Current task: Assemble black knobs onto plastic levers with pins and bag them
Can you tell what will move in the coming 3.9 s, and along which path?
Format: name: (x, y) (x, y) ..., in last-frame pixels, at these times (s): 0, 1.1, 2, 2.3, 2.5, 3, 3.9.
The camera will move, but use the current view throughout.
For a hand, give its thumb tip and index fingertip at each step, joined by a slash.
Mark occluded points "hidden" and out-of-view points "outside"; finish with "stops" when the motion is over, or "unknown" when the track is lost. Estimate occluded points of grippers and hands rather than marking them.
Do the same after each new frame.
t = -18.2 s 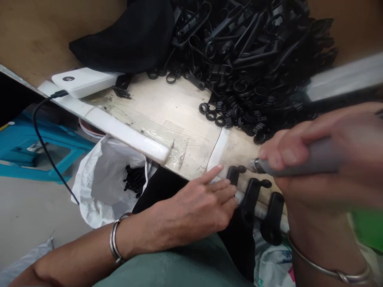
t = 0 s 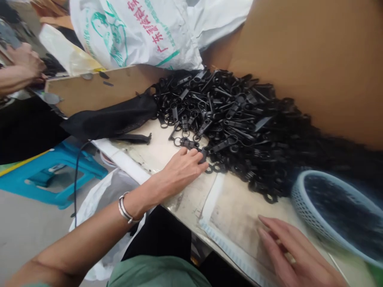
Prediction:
black plastic lever with ring end: (203, 155) (235, 220) (228, 237) (231, 246) (228, 245) (241, 230) (204, 213)
black ribbed knob: hidden (256, 222) (274, 229) (242, 225) (238, 224) (252, 227) (213, 208)
left hand: (196, 166)/(199, 168) (228, 190)/(242, 202) (251, 241)/(252, 213) (250, 259)/(263, 227) (244, 257)/(254, 219) (267, 250)/(258, 214) (211, 217)/(219, 198)
right hand: (271, 239)/(264, 220) (265, 222)/(264, 233) (277, 239)/(273, 222) (250, 238)/(248, 220) (248, 236)/(243, 221) (258, 247)/(253, 229) (220, 205)/(216, 210)

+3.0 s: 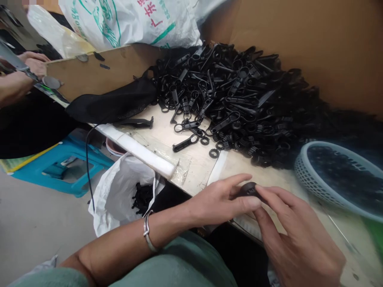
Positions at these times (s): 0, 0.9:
black plastic lever with ring end: (241, 194) (206, 182)
black ribbed knob: (251, 189) (214, 178)
left hand: (264, 204)/(257, 180) (212, 183)/(219, 169)
right hand: (257, 204)/(252, 188) (221, 174)/(218, 182)

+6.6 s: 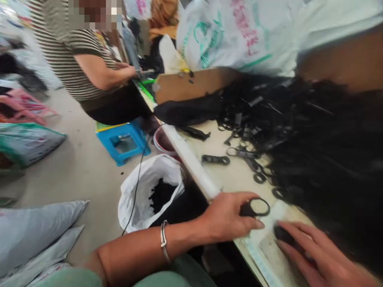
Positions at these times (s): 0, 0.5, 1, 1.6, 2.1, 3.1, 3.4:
black plastic lever with ring end: (250, 209) (262, 225) (265, 225) (274, 228) (217, 141) (214, 150) (214, 150)
black ribbed knob: (282, 234) (297, 230) (277, 220) (287, 228) (223, 141) (223, 147) (223, 147)
black plastic lever with ring end: (242, 152) (242, 152) (242, 152) (242, 152) (242, 152) (257, 191) (250, 197)
left hand: (273, 232)/(263, 202) (285, 245)/(292, 226) (279, 245)/(292, 231) (288, 240)/(298, 227) (220, 145)/(223, 141) (271, 184)/(270, 176) (260, 187)/(266, 187)
right hand: (284, 249)/(276, 226) (298, 239)/(304, 221) (279, 228)/(283, 215) (288, 238)/(281, 234) unknown

